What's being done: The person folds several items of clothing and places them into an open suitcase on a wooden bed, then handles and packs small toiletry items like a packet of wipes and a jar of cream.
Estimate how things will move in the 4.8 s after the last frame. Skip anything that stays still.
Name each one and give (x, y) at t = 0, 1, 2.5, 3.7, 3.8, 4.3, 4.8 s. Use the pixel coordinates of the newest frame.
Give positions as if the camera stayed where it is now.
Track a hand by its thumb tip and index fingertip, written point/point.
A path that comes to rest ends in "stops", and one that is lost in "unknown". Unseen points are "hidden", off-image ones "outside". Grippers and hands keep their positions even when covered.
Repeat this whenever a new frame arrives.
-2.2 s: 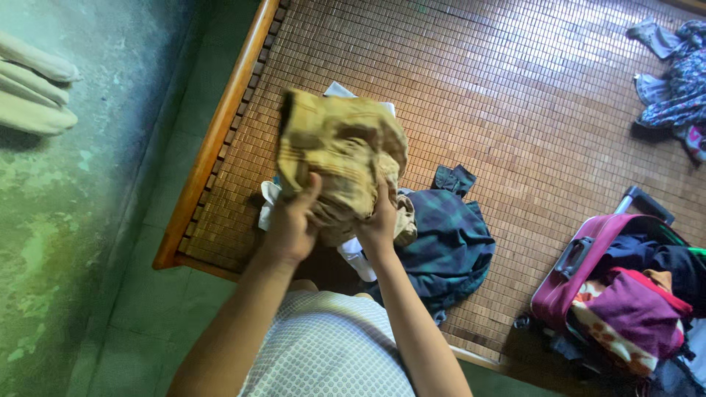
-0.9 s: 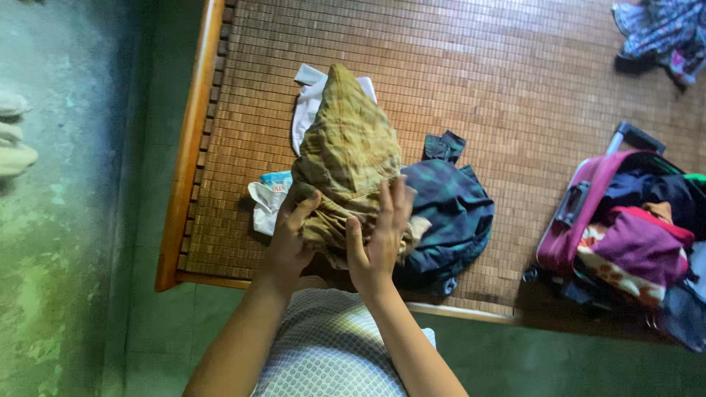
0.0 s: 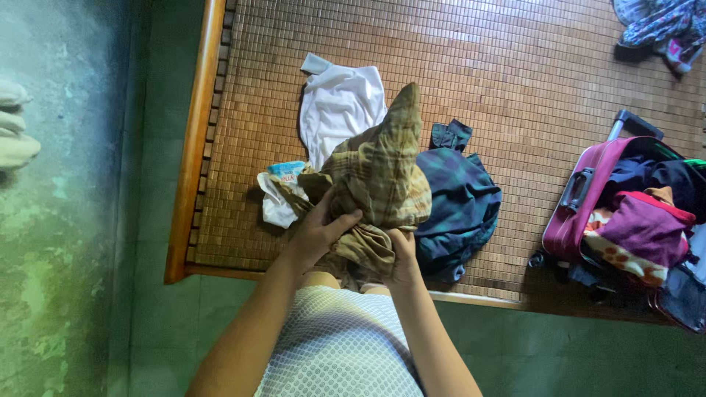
tan plaid garment: (373, 187) (358, 205) (567, 391) (627, 241) (637, 218) (622, 164) (622, 183)
left hand: (358, 212)/(357, 185) (335, 237)/(312, 195) outside/(551, 390) (610, 258)/(597, 246) (642, 227)/(629, 222) (629, 183)/(616, 171) (619, 210)/(629, 180)
right hand: (386, 230)/(379, 209) (362, 237)/(362, 222) outside (654, 300)/(658, 291) (663, 295)/(659, 282) (603, 257)/(609, 244) (596, 258)/(613, 235)

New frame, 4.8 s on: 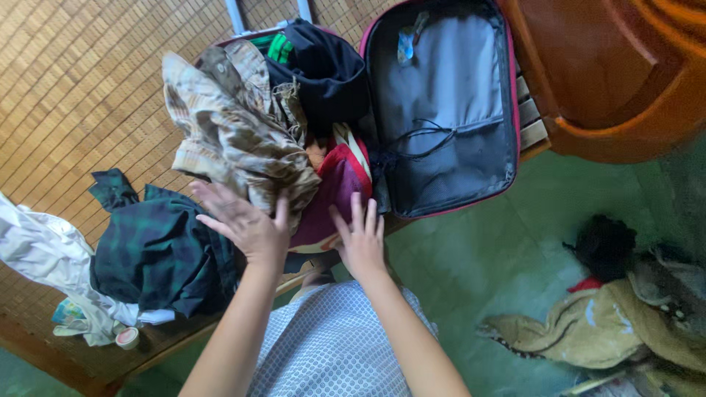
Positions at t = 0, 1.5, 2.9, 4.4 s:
left hand: (285, 195)/(222, 179) (233, 303)/(183, 279) outside outside
right hand: (335, 248)/(332, 206) (319, 312)/(296, 269) outside outside

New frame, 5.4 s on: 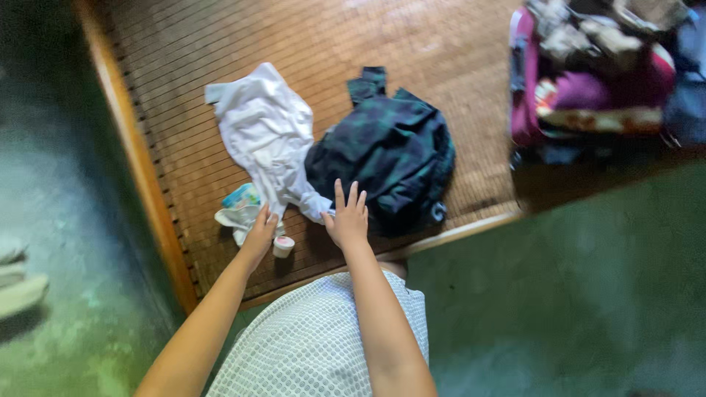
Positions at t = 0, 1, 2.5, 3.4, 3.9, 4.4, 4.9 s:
white shirt: (267, 138) (267, 138) (260, 202) (300, 194) (309, 178) (319, 178) (328, 174)
left hand: (275, 216)/(268, 204) (323, 209)/(322, 204) (267, 241)/(264, 213) (279, 188)/(247, 142) (253, 183)/(259, 186) (293, 217)/(291, 177) (288, 218)/(279, 194)
right hand: (322, 215)/(339, 181) (362, 229)/(373, 209) (268, 238)/(246, 231) (302, 206)/(299, 189) (336, 176)/(331, 177) (310, 218)/(328, 162) (287, 215)/(270, 176)

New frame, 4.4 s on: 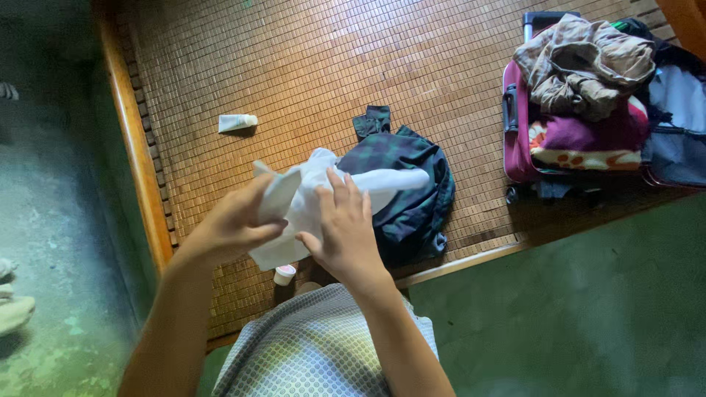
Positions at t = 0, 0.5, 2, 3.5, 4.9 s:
white shirt: (314, 198) (324, 195) (309, 208) (278, 134) (300, 183)
left hand: (286, 228)/(287, 190) (281, 232)/(274, 207) (250, 229)/(246, 219) (238, 237)/(236, 220) (255, 200)/(262, 184)
right hand: (302, 232)/(323, 177) (280, 226)/(267, 186) (349, 235)/(339, 221) (369, 222)/(356, 210) (274, 269)/(265, 214)

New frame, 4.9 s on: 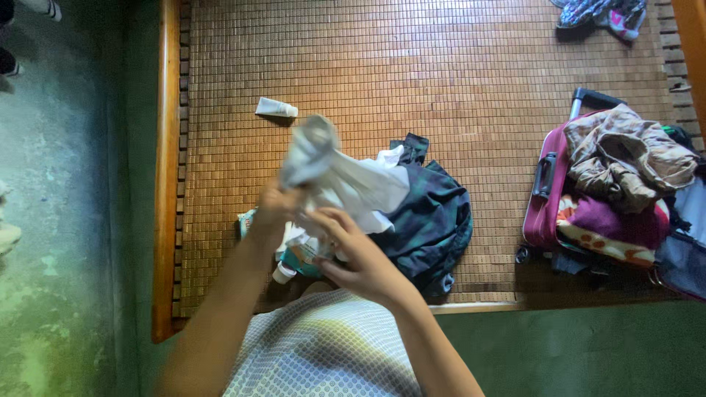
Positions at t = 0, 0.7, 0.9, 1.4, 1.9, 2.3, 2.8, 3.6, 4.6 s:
white shirt: (342, 182) (334, 173) (372, 173) (359, 180) (383, 190) (429, 200) (438, 212) (459, 193) (424, 307)
left hand: (310, 190)/(317, 176) (258, 162)/(239, 132) (311, 190)/(273, 140) (322, 169)/(347, 168) (379, 205)/(356, 179) (412, 211)/(381, 175) (410, 203)/(423, 205) (445, 220)/(428, 200) (397, 317)/(391, 268)
right hand: (320, 263)/(323, 208) (393, 190)/(405, 176) (374, 190)/(387, 170) (353, 212)/(398, 167) (387, 209)/(392, 194) (389, 237)/(407, 192) (451, 221)/(469, 190) (439, 242)/(472, 188) (425, 324)/(448, 299)

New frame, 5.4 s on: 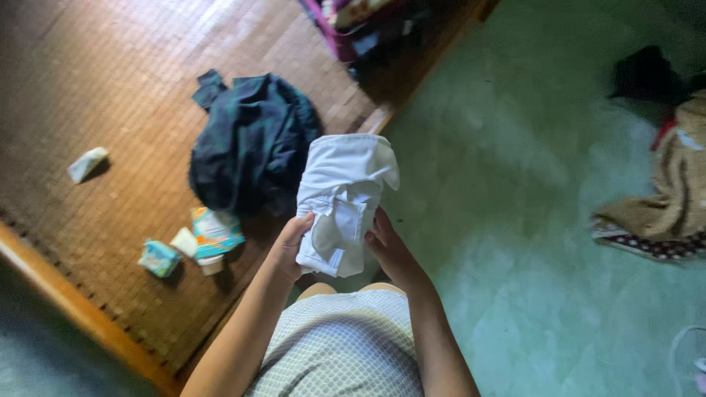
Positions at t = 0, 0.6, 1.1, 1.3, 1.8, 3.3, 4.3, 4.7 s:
white shirt: (342, 204) (402, 179) (428, 115) (426, 82) (402, 24) outside stops
left hand: (310, 216)/(332, 211) (410, 190)/(409, 176) (440, 91)/(443, 87) (446, 33)/(449, 37) outside (388, 25)/(363, 14) (449, 124)/(441, 157) (433, 221)/(412, 247)
right hand: (367, 234)/(369, 199) (448, 202)/(452, 179) (520, 70)/(498, 61) (505, 19)/(480, 29) outside (421, 17)/outside (471, 109)/(450, 124) (417, 179)/(409, 185)

